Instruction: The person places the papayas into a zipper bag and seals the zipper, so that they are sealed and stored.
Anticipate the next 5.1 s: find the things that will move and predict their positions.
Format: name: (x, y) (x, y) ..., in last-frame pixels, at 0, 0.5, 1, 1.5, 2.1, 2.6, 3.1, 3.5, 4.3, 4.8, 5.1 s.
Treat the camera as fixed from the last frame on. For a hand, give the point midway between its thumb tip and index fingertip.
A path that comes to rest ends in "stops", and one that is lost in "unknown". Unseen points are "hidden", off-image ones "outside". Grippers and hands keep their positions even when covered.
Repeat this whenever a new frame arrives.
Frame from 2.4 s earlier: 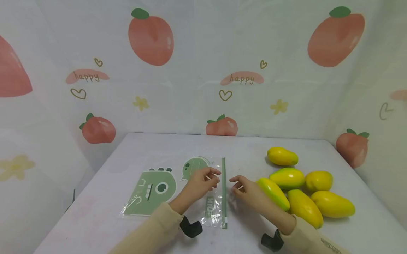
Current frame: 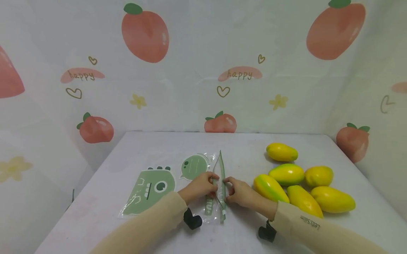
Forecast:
left hand: (217, 186) (209, 172) (212, 177) (215, 180) (205, 167) (203, 162) (206, 164) (208, 165) (209, 161) (212, 166) (215, 169)

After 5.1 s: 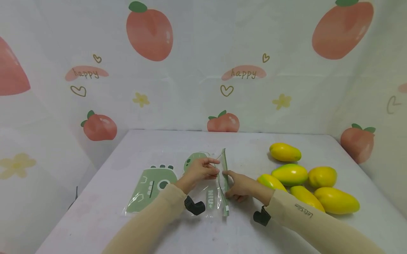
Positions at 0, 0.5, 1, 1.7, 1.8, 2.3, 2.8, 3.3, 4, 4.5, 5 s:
right hand: (222, 185) (221, 185) (225, 181) (248, 158) (252, 156) (281, 161) (272, 177) (267, 179) (265, 186) (262, 190) (260, 190)

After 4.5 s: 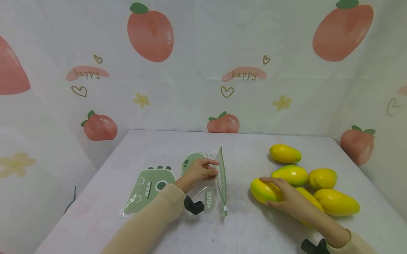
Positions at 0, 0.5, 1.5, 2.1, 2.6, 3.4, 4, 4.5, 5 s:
yellow papaya with green stripe: (268, 193) (266, 192) (261, 180) (250, 178) (239, 183) (233, 185) (232, 183) (230, 181) (225, 180)
right hand: (262, 192) (259, 192) (256, 178) (249, 177) (237, 181) (233, 184) stops

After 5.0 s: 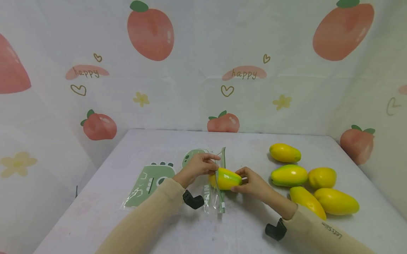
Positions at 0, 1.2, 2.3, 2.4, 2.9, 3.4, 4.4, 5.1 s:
yellow papaya with green stripe: (225, 179) (215, 178) (205, 183) stops
right hand: (232, 184) (228, 180) (220, 181) (220, 181) (219, 182) (225, 178) (271, 156) (305, 178)

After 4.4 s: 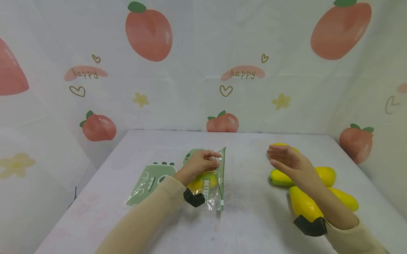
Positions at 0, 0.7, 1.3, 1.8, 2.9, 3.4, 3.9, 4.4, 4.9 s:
yellow papaya: (306, 205) (306, 205) (306, 205) (304, 207) (289, 208) (285, 207) (279, 199) (271, 190) (259, 181)
right hand: (269, 155) (304, 177) (314, 196) (309, 199) (289, 204) (285, 202) (279, 195) (270, 186) (259, 178)

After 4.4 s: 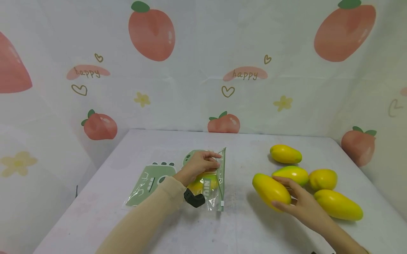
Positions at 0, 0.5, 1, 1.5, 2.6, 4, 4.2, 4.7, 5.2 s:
yellow papaya: (272, 192) (261, 182) (249, 179) (238, 184) (226, 181) (209, 181) stops
right hand: (271, 188) (261, 180) (247, 177) (235, 182) (227, 181) (218, 183) (218, 184) (219, 183) (226, 177)

